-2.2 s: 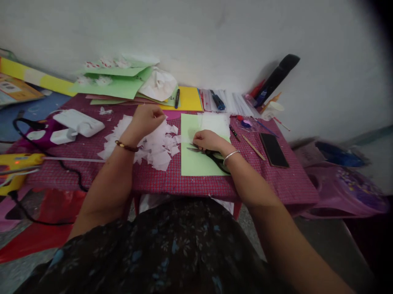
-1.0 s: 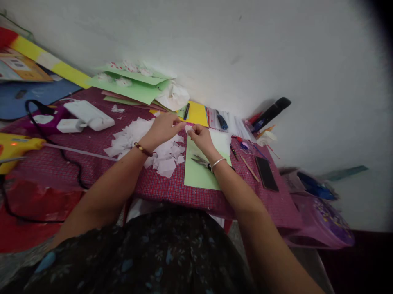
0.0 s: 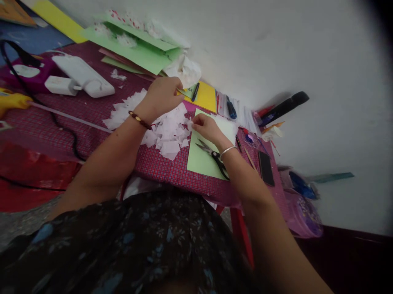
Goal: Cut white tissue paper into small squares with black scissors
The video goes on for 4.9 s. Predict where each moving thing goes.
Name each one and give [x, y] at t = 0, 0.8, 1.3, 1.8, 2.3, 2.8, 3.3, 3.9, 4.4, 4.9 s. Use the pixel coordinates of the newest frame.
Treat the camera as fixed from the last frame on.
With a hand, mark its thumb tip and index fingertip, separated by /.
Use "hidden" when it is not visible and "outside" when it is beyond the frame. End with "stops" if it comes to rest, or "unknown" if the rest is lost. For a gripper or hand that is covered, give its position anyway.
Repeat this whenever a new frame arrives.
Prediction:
black scissors: [214, 156] [214, 156] [214, 156] [214, 156] [214, 156] [214, 156] [220, 157] [231, 153] [212, 140] [213, 144]
small white tissue piece: [190, 124] [197, 128] [204, 120] [198, 119] [200, 126] [199, 131] [187, 98] [176, 105] [186, 108] [183, 114]
left hand: [181, 97]/[182, 91] [197, 116]/[200, 112] [196, 114]/[188, 116] [201, 114]/[194, 119] [199, 122]/[196, 125] [204, 127]/[205, 124] [182, 101]/[186, 95] [174, 101]/[168, 96] [184, 108]/[178, 105] [188, 114]/[183, 111]
right hand: [194, 126]/[191, 125] [198, 120]/[196, 125] [203, 120]/[203, 124] [198, 128]/[200, 129] [205, 119]/[209, 124] [200, 123]/[206, 126] [225, 169]/[221, 157] [229, 166]/[219, 147] [209, 151]/[197, 135] [211, 154]/[198, 140]

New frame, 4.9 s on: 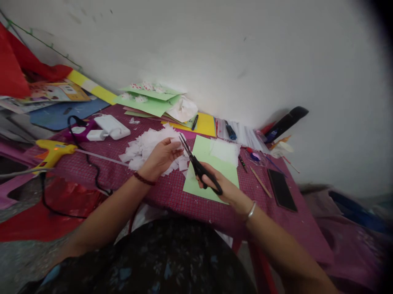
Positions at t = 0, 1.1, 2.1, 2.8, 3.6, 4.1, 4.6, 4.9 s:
black scissors: [199, 167] [217, 180] [211, 187] [212, 179] [218, 160] [215, 168] [211, 171] [218, 166]
small white tissue piece: [177, 145] [187, 157] [186, 163] [189, 157] [174, 127] hidden hidden hidden
left hand: [182, 144]/[177, 142] [181, 159]/[195, 150] [173, 166]/[192, 166] [188, 161]/[188, 161] [175, 133]/[169, 135] [179, 108]/[171, 116] unknown
right hand: [200, 177]/[193, 165] [226, 193]/[209, 180] [226, 198]/[209, 192] [227, 191]/[210, 190] [219, 170]/[210, 167] [215, 177]/[213, 162] [216, 177]/[212, 164] [221, 175]/[218, 164]

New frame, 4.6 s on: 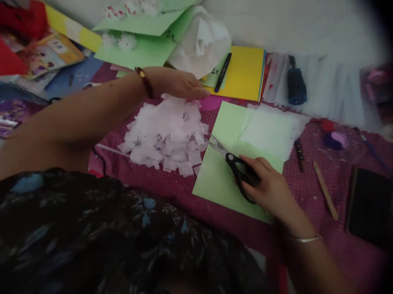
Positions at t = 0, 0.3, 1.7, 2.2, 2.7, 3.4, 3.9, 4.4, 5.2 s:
black scissors: [236, 165] [248, 165] [256, 192] [295, 200] [318, 204] stops
white tissue sheet: [272, 131] [272, 131] [272, 131] [263, 128] [274, 120] [256, 175] [242, 174] [235, 177] [232, 172]
right hand: [241, 178]/[238, 157] [249, 178]/[248, 158] [268, 208]/[258, 184] [304, 221]/[302, 195] [322, 219]/[332, 200] [299, 188]/[295, 189] [280, 214]/[273, 216] [265, 191]/[265, 200] [264, 182]/[267, 168]

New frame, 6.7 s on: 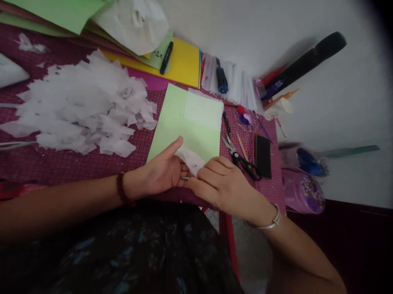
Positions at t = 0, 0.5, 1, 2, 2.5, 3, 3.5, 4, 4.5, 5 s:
black scissors: [240, 160] [240, 160] [240, 160] [239, 162] [248, 167] [231, 156] [204, 158] [203, 156] stops
light green paper sheet: [188, 131] [188, 131] [188, 131] [188, 131] [188, 131] [171, 133] stops
white tissue sheet: [191, 160] [194, 144] [184, 145] [174, 121] [157, 106] [155, 107] [155, 107] [163, 114] [163, 112] [168, 119]
left hand: [187, 140]/[200, 162] [194, 150]/[199, 143] [183, 132]/[187, 133] [181, 125]/[185, 118] [158, 104]/[163, 99] [156, 102]/[163, 97] [157, 103]/[160, 99] [173, 126]/[174, 113] [174, 127]/[176, 113] [179, 137]/[182, 121]
right hand: [194, 184]/[187, 185] [215, 151]/[206, 148] [192, 159]/[190, 160] [240, 173]/[243, 162] [235, 176]/[239, 156] [238, 168]/[224, 154] [220, 169]/[194, 164] [220, 165]/[187, 161] [220, 164]/[187, 164] [218, 166]/[186, 166]

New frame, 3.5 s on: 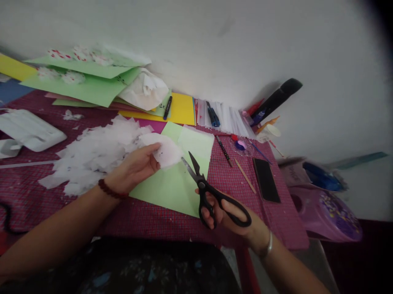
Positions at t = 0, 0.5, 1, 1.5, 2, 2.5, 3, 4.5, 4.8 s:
black scissors: [208, 191] [207, 189] [206, 190] [205, 191] [207, 192] [205, 194] [205, 194] [204, 191] [228, 202]
white tissue sheet: [163, 149] [170, 156] [170, 154] [174, 159] [182, 163] [176, 159] [180, 167] [184, 172] [161, 155]
left hand: [164, 146]/[166, 143] [178, 165]/[178, 154] [179, 165]/[180, 154] [184, 173]/[185, 159] [183, 169]/[187, 163] [178, 155]/[181, 149] [182, 162]/[184, 158] [187, 175]/[190, 172] [164, 150]/[165, 148]
right hand: [224, 201]/[200, 196] [223, 196]/[193, 194] [223, 196]/[194, 198] [222, 198]/[192, 200] [222, 202]/[197, 201] [221, 206]/[196, 202] [223, 202]/[194, 201] [218, 203]/[193, 198] [225, 213]/[220, 194]

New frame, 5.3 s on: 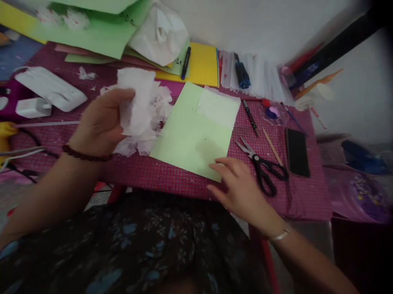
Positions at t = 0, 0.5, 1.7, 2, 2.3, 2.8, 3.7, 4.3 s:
light green paper sheet: [196, 131] [199, 128] [211, 135] stops
white tissue sheet: [136, 101] [138, 137] [209, 121] [225, 120] [219, 119] [219, 129] [215, 121] [210, 118]
left hand: [139, 95]/[157, 92] [139, 131]/[150, 121] [203, 123]/[213, 103] [216, 123]/[213, 120] [211, 124]/[214, 117] [206, 131]/[204, 129] [191, 114]/[189, 110] [194, 110]/[190, 92]
right hand: [214, 181]/[213, 165] [199, 170]/[195, 171] [217, 122]/[220, 124] [232, 117]/[234, 120] [236, 117]/[239, 124] [227, 124]/[227, 132] [241, 121]/[236, 123] [242, 124]/[234, 130]

